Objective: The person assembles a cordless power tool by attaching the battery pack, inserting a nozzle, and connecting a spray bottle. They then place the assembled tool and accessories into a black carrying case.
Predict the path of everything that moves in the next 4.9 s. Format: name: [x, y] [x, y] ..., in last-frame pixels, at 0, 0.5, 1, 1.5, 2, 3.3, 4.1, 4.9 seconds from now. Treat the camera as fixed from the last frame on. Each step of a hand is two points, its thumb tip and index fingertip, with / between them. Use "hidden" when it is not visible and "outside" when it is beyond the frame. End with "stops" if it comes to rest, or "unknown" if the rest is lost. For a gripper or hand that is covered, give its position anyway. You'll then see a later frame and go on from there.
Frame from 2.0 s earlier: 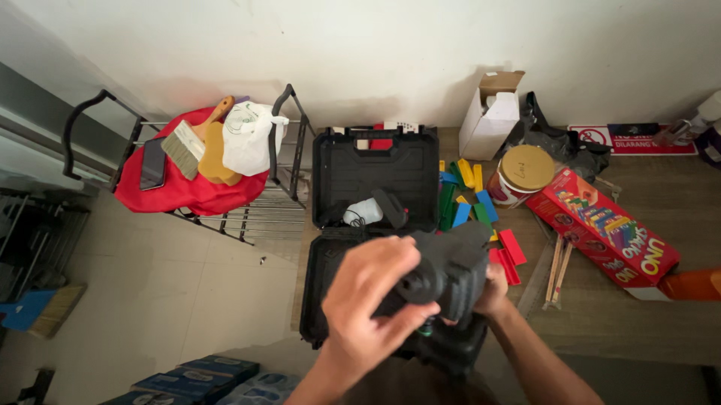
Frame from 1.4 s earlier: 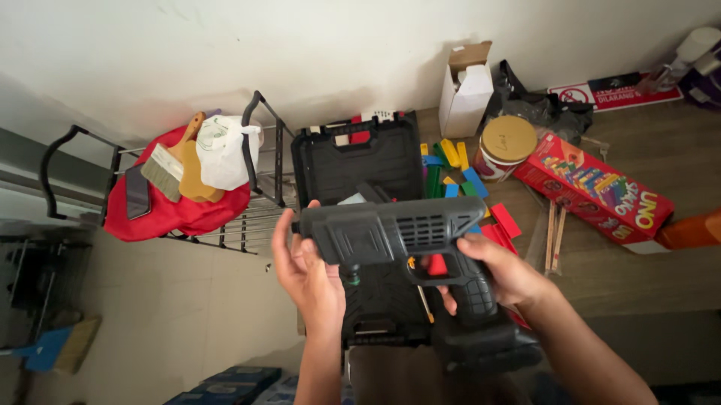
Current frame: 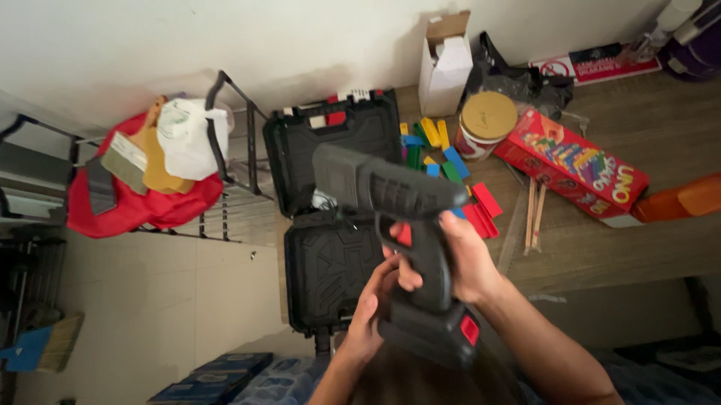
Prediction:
black cordless spray gun body: [400, 208] [423, 153] [464, 154] [470, 156] [503, 145] [516, 144] stops
black battery pack with red latch: [430, 333] [406, 272] [402, 256] [399, 253] [401, 256] [390, 299] [392, 312] [411, 321]
left hand: [364, 294]/[399, 258] [413, 296]/[401, 262] [423, 280]/[419, 267] [419, 276]/[414, 263] [430, 287]/[422, 263] [353, 334]/[374, 262] [355, 360]/[374, 288] [445, 371]/[373, 274]
right hand: [452, 213]/[396, 230] [406, 201]/[406, 184] [425, 208]/[435, 192] [427, 208]/[436, 192] [443, 200]/[459, 176] [561, 211]/[539, 197] [561, 211]/[535, 194] [565, 193]/[540, 187]

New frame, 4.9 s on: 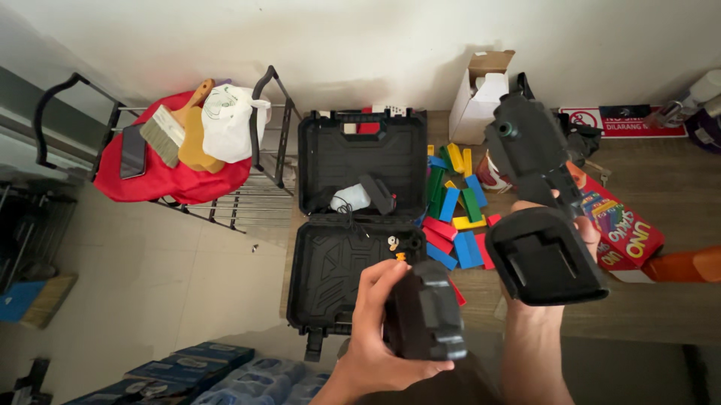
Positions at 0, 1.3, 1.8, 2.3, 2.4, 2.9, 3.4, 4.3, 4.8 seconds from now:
black cordless spray gun body: [541, 174] [519, 186] [494, 191] [495, 205] [487, 217] [391, 237] [336, 245] [342, 246] [322, 234]
black battery pack with red latch: [426, 313] [377, 277] [388, 254] [274, 303] [270, 312] [287, 312] [284, 308] [314, 310] [312, 302]
left hand: [450, 366]/[399, 263] [334, 265]/[405, 236] [332, 253]/[399, 231] [230, 315]/[276, 262] [231, 310]/[271, 273] [266, 292]/[282, 288] [281, 286]/[291, 285] [319, 290]/[315, 285] [315, 281]/[316, 284]
right hand: [584, 224]/[562, 215] [574, 223]/[550, 209] [558, 217]/[531, 203] [511, 268]/[503, 242] [501, 272]/[492, 248] [427, 273]/[419, 269] [374, 269]/[360, 275] [360, 266]/[366, 271] [370, 215]/[389, 201]

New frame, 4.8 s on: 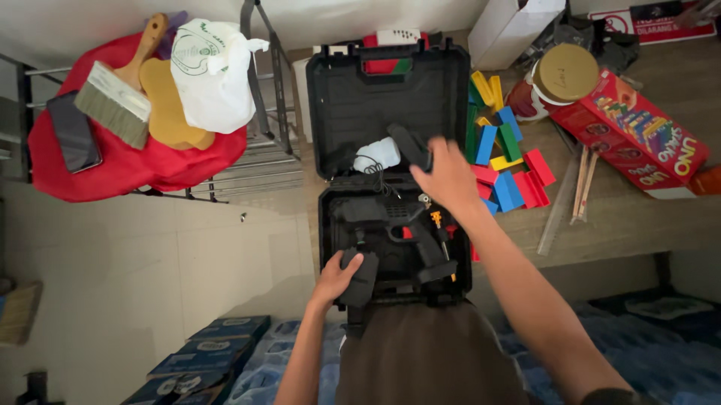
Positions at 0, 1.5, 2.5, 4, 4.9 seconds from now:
black cordless spray gun body: [397, 218] [397, 218] [398, 217] [577, 185] [588, 197]
black battery pack with red latch: [358, 278] [358, 257] hidden [353, 291] [353, 291]
black battery pack with red latch: [410, 146] [441, 226] [355, 299] [424, 288] [430, 289]
left hand: [359, 256]/[354, 256] [361, 259]/[341, 238] [313, 287]/[355, 248] [394, 265]/[430, 249] [392, 247]/[445, 242]
right hand: [414, 174]/[432, 153] [458, 209]/[410, 221] [415, 243]/[427, 221] [500, 260]/[505, 215] [497, 270]/[513, 227]

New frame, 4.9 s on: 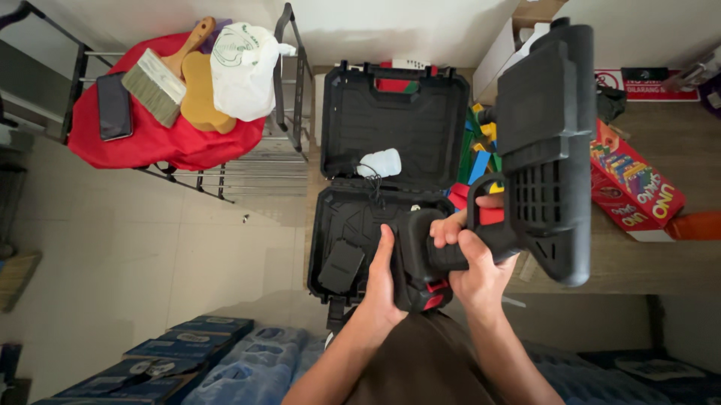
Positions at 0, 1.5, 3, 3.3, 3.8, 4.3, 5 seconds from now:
black cordless spray gun body: [539, 174] [534, 145] [484, 138] [502, 126] [544, 143] [477, 141] [501, 149]
black battery pack with red latch: [412, 270] [411, 252] [432, 262] [471, 227] [491, 228] [428, 244] [420, 232]
left hand: [383, 225]/[429, 227] [383, 224]/[435, 223] [398, 238]/[436, 228] [415, 262]/[432, 256] [391, 266]/[402, 262] [441, 275]/[403, 223] [432, 259]/[420, 227]
right hand: [466, 235]/[482, 201] [458, 216]/[478, 178] [464, 201]/[465, 181] [476, 179]/[485, 156] [508, 191]/[516, 177] [449, 199]/[458, 178] [453, 196]/[467, 177]

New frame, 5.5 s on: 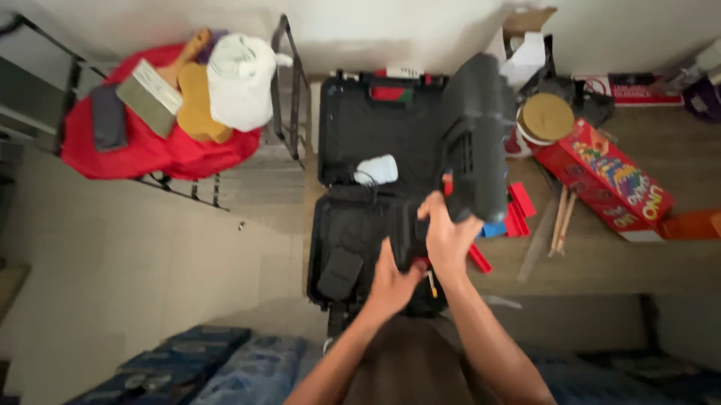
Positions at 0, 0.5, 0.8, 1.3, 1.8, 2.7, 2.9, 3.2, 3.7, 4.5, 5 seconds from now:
black cordless spray gun body: [473, 152] [517, 112] [493, 153] [427, 251] [460, 224] [581, 231] [579, 221] [575, 211] [567, 214] [578, 216] [578, 216]
black battery pack with red latch: [406, 239] [440, 278] [369, 288] [336, 235] [339, 242] [426, 248] [480, 237] [502, 232] [507, 225] [507, 235] [507, 235]
metal nozzle lance with orange ends and black collar: [431, 263] [431, 263] [431, 263] [431, 263] [431, 263] [431, 263] [431, 263] [431, 263] [431, 263] [433, 263] [413, 270]
left hand: [422, 265]/[412, 242] [448, 319]/[442, 280] [369, 297]/[352, 266] [338, 245]/[333, 241] [334, 248]/[336, 238] [425, 253]/[423, 243] [485, 245]/[469, 225] [507, 241]/[492, 219] [508, 236]/[491, 211] [449, 259]/[431, 245] [428, 256]/[416, 250]
right hand: [432, 199]/[442, 183] [461, 172]/[476, 151] [475, 207]/[481, 188] [441, 283]/[438, 275] [470, 253]/[465, 245] [575, 250]/[564, 244] [576, 243]/[565, 238] [572, 233]/[561, 230] [567, 230]/[572, 241] [564, 232]/[571, 227] [467, 269]/[470, 261]

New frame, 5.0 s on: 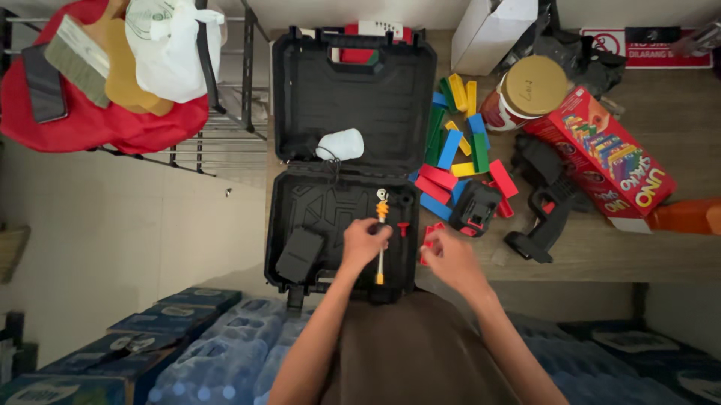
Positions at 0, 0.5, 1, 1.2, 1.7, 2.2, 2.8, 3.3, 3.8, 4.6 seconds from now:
metal nozzle lance with orange ends and black collar: [381, 242] [438, 226] [451, 285] [434, 268] [425, 263] [403, 246] [423, 247] [400, 256] [464, 314] [469, 342]
left hand: [389, 230]/[379, 223] [397, 221]/[397, 206] [466, 301]/[467, 264] [447, 288]/[440, 248] [443, 290]/[440, 244] [444, 292]/[467, 251] [448, 291]/[484, 259] [480, 307]/[484, 266] [496, 341]/[503, 311] [509, 385]/[520, 341]
right hand: [422, 248]/[428, 238] [443, 246]/[432, 252] [451, 275]/[437, 263] [457, 264]/[449, 248] [486, 272]/[484, 262] [456, 296]/[486, 269] [469, 311]/[500, 287] [476, 281]/[490, 254] [454, 273]/[437, 253] [454, 307]/[441, 288]

